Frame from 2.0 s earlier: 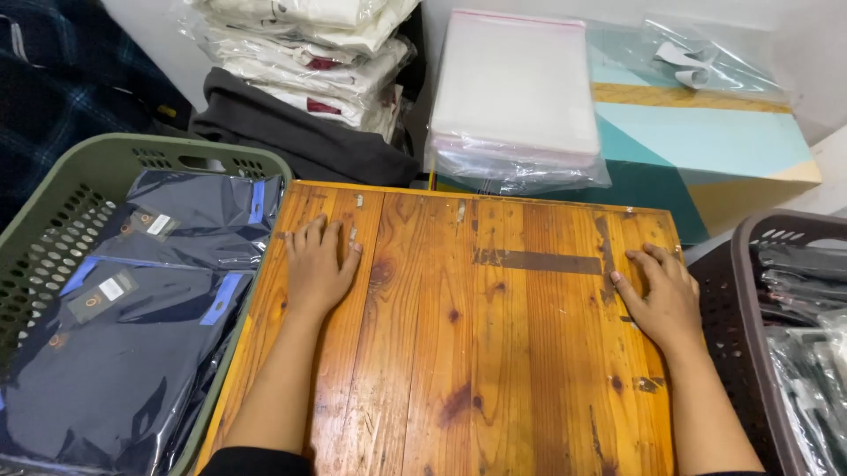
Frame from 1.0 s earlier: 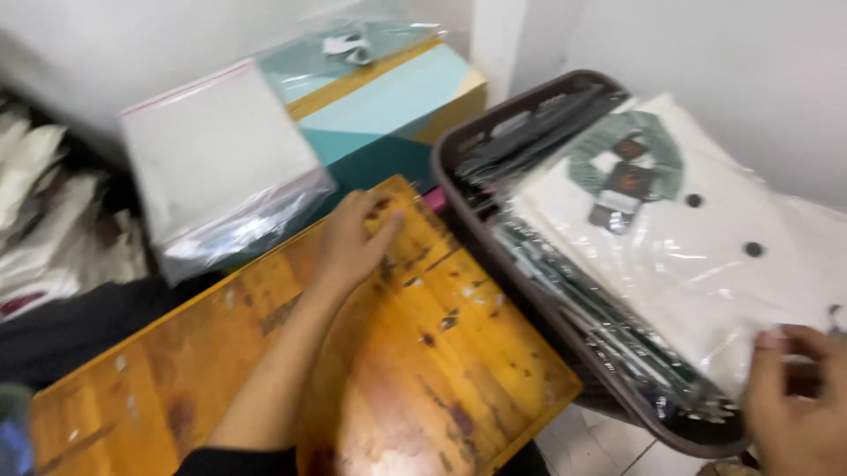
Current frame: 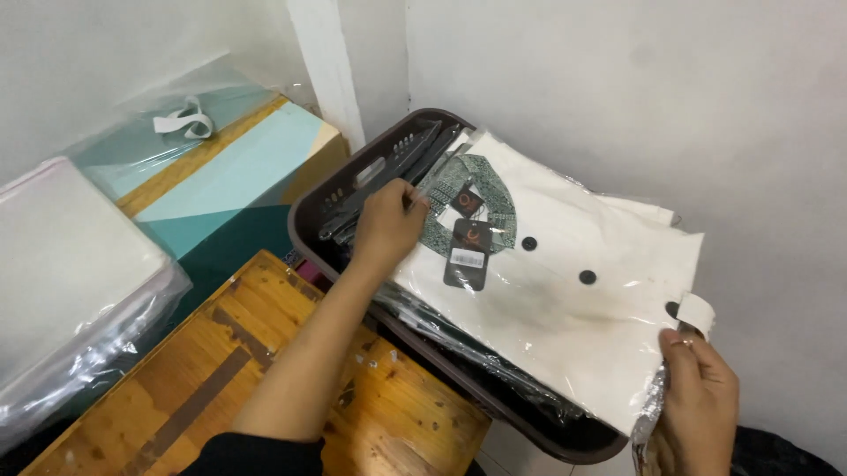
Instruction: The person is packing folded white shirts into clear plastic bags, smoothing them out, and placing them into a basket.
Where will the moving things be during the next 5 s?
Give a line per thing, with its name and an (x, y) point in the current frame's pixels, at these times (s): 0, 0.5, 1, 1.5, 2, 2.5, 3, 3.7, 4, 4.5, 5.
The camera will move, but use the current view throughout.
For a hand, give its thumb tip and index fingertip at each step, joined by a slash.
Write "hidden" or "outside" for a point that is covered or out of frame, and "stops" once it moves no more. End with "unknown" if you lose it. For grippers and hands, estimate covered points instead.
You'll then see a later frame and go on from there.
folded white shirt with green collar: (549, 271) (379, 353) outside outside outside outside outside outside outside outside outside
clear plastic bag with 2XL label: (549, 274) (382, 354) outside outside outside outside outside (193, 475) (211, 471) outside outside
left hand: (426, 199)/(418, 213) (210, 349)/(205, 349) outside outside outside outside outside outside outside outside outside
right hand: (667, 336)/(653, 351) (515, 366)/(515, 367) (293, 404)/(303, 415) (276, 379)/(272, 358) (277, 361)/(280, 351) (257, 377)/(253, 345) (275, 351)/(269, 325) (291, 328)/(293, 311) (298, 361)/(302, 350) (147, 423)/(161, 393) (214, 320)/(230, 335)

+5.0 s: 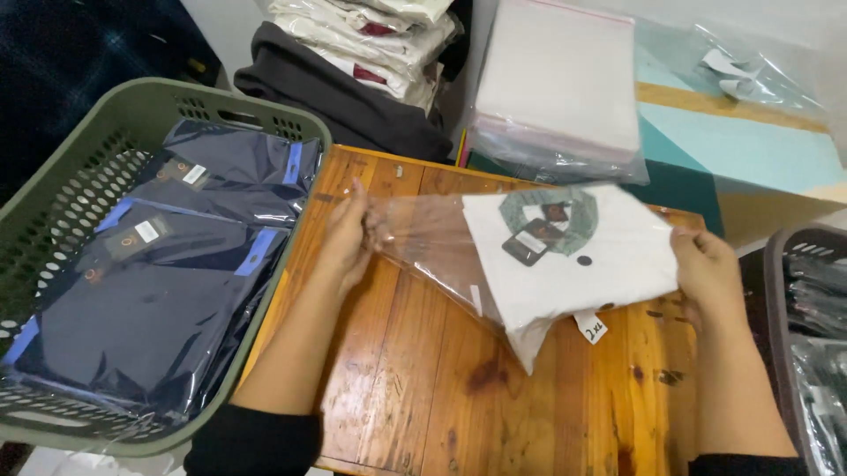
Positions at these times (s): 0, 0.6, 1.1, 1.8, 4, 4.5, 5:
folded white shirt with green collar: (569, 264) (547, 284) (540, 290) (537, 298) (387, 262) stops
clear plastic bag with 2XL label: (523, 262) (527, 277) (497, 291) (499, 302) (671, 346) (540, 321) (524, 333)
left hand: (357, 179)/(372, 210) (413, 229)/(397, 177) (368, 252)/(359, 239) (433, 261)/(439, 257) (519, 373)/(526, 344) (451, 291)/(479, 289) (442, 270)/(462, 258)
right hand: (677, 228)/(668, 248) (669, 289)/(647, 313) (626, 294)/(614, 290) (624, 300)/(643, 311) (805, 470)/(753, 440) (680, 422)/(673, 431) (670, 306)/(665, 290)

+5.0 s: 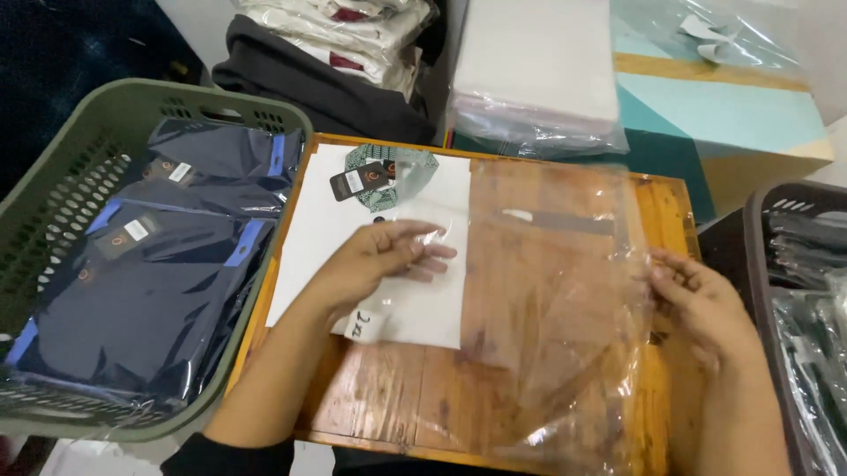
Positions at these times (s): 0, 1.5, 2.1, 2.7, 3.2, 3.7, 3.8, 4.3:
clear plastic bag with 2XL label: (510, 304) (524, 251) (506, 275) (496, 272) (508, 275) (509, 280) (514, 279) (560, 278)
left hand: (423, 245)/(442, 233) (387, 253)/(393, 257) (385, 262)/(387, 272) (401, 274)/(373, 243) (407, 288)/(415, 248) (494, 212)/(503, 191) (501, 219)/(508, 209) (502, 253)/(503, 232)
right hand: (653, 269)/(648, 255) (671, 226)/(649, 200) (609, 326)/(595, 315) (603, 286)/(631, 252) (566, 267)/(564, 228) (578, 353)/(575, 351) (571, 357)/(547, 351) (588, 314)/(608, 287)

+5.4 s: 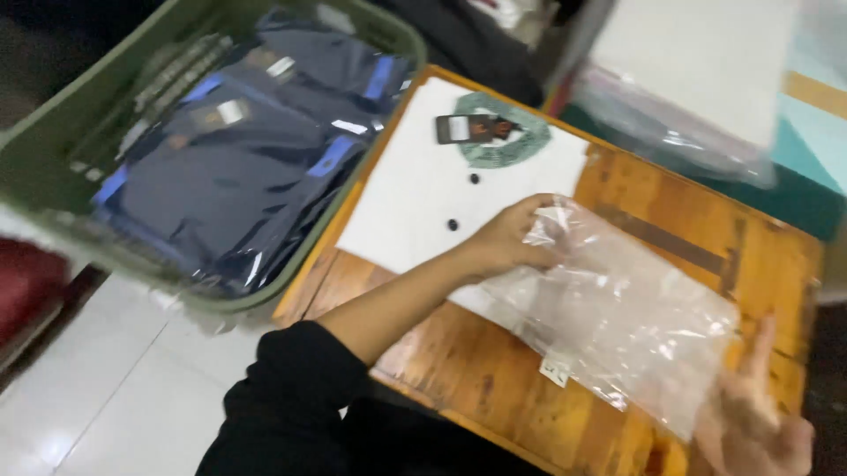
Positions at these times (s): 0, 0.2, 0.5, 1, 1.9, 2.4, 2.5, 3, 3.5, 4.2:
clear plastic bag with 2XL label: (609, 311) (599, 313) (541, 283) (140, 215) outside (26, 267) (58, 261) (88, 258) (122, 256) hidden
white plastic carrier bag: (172, 294) (172, 294) (172, 294) (80, 253) (111, 287) (91, 280) (106, 283) (96, 277) (77, 273) (18, 245)
left hand: (556, 262)/(568, 206) (511, 275)/(519, 208) (275, 324)/(265, 237) (98, 249)/(74, 255) (63, 291)/(42, 283) (94, 292)/(83, 287) (94, 296)/(86, 291) (76, 293)/(77, 291) (84, 294)/(85, 252) (65, 253)/(71, 245)
right hand: (751, 395)/(746, 321) (664, 359)/(683, 367) (597, 253)/(606, 261) (211, 223)/(219, 218) (20, 241)/outside (69, 273)/(71, 242) (121, 266)/(130, 250) (148, 289)/(173, 282) (149, 299)/(172, 293) (93, 327)/(103, 314)

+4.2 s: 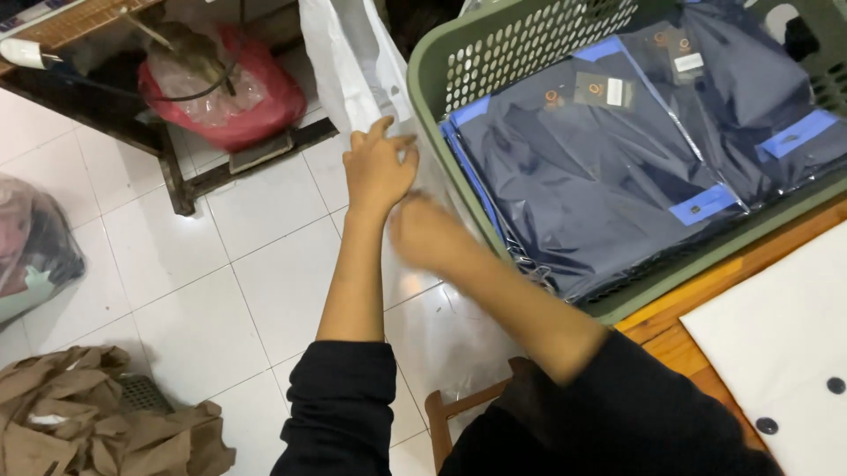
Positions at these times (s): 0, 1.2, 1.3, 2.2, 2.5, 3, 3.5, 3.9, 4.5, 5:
folded white shirt with green collar: (781, 357) outside (744, 472) (714, 447) (714, 447) (714, 447) (714, 447) (714, 447) (714, 447) outside
left hand: (410, 153)/(411, 145) outside outside outside outside outside outside outside (779, 367)/(817, 382) outside
right hand: (397, 230)/(400, 218) outside outside outside outside outside outside outside outside outside

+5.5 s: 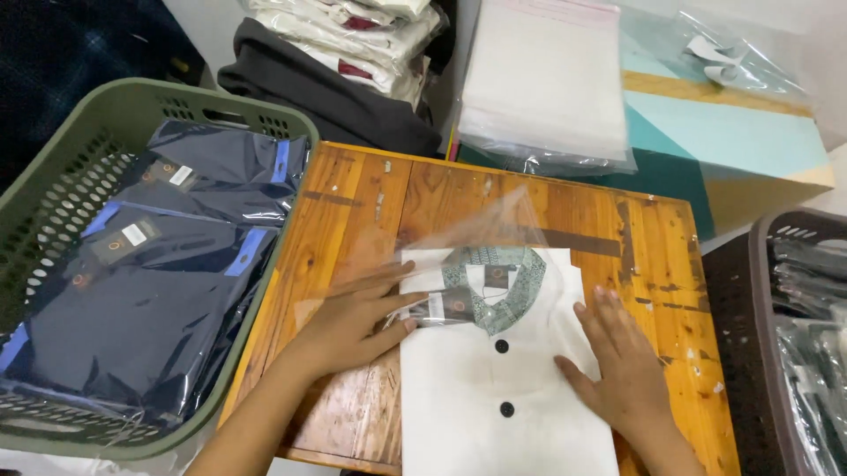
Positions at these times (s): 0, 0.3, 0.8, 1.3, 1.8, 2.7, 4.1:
clear self-seal plastic bag: (450, 284) (429, 299) (476, 276) (476, 290) (428, 298) (387, 231) (387, 219)
left hand: (409, 322)/(427, 293) (344, 314)/(383, 289) (199, 397)/(325, 279) (357, 323)/(368, 286) (315, 226)/(315, 250) (464, 304)/(456, 255) (442, 293)/(460, 264)
right hand: (561, 361)/(578, 304) (542, 308)/(538, 307) (572, 205)/(568, 204) (544, 209)/(544, 213) (536, 241)/(539, 238) (531, 368)/(553, 324) (540, 303)/(542, 276)

